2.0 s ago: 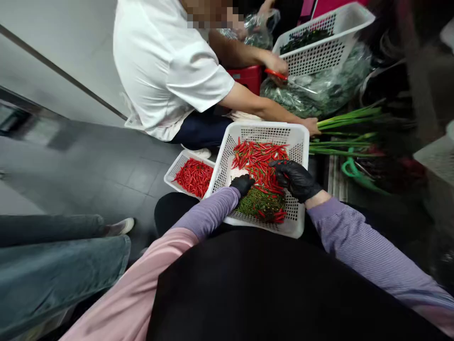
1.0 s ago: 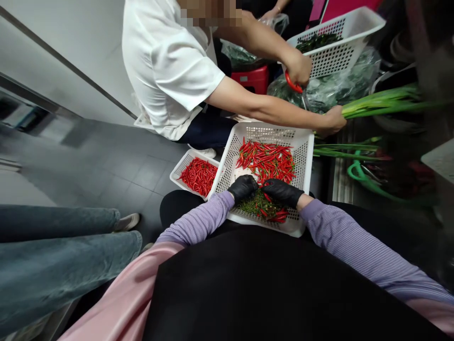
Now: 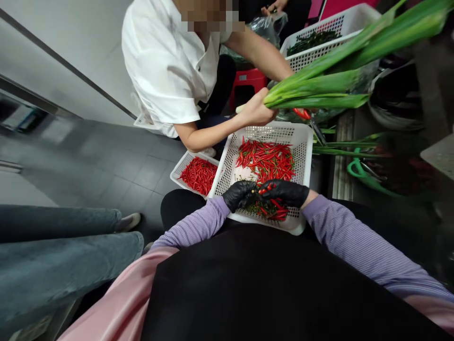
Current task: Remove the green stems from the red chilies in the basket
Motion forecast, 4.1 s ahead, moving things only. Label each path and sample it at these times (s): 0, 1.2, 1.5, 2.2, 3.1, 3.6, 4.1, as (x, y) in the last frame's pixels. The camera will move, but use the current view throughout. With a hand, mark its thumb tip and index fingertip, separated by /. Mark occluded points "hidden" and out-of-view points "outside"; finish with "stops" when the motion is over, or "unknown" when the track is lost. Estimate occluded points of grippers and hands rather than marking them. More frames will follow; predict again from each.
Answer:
handful of red chilies: (265, 190) (278, 191) (280, 186) (268, 181) (266, 187) (272, 178) (269, 199)
right hand: (261, 195)/(263, 193) (264, 175)/(274, 180) (268, 173)/(272, 174) (259, 181)/(267, 180) (259, 185)/(263, 185) (260, 181)/(270, 183) (256, 186)/(258, 187)

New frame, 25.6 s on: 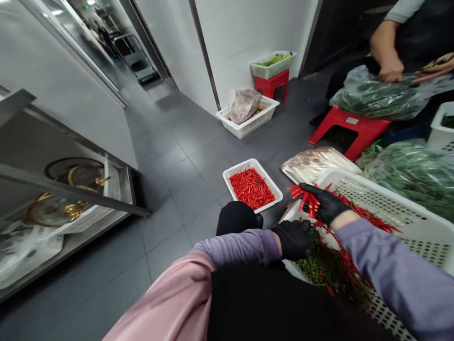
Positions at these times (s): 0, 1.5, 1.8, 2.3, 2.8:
small white basket of red chilies: (252, 188) (269, 180) (273, 184) stops
left hand: (308, 255)/(311, 232) (260, 198)/(259, 199) (289, 198)/(290, 195) (313, 272)/(310, 272) (385, 265)/(369, 271)
right hand: (299, 189)/(303, 190) (384, 248)/(383, 249) (370, 264)/(369, 263) (348, 260)/(343, 253) (390, 287)/(374, 245)

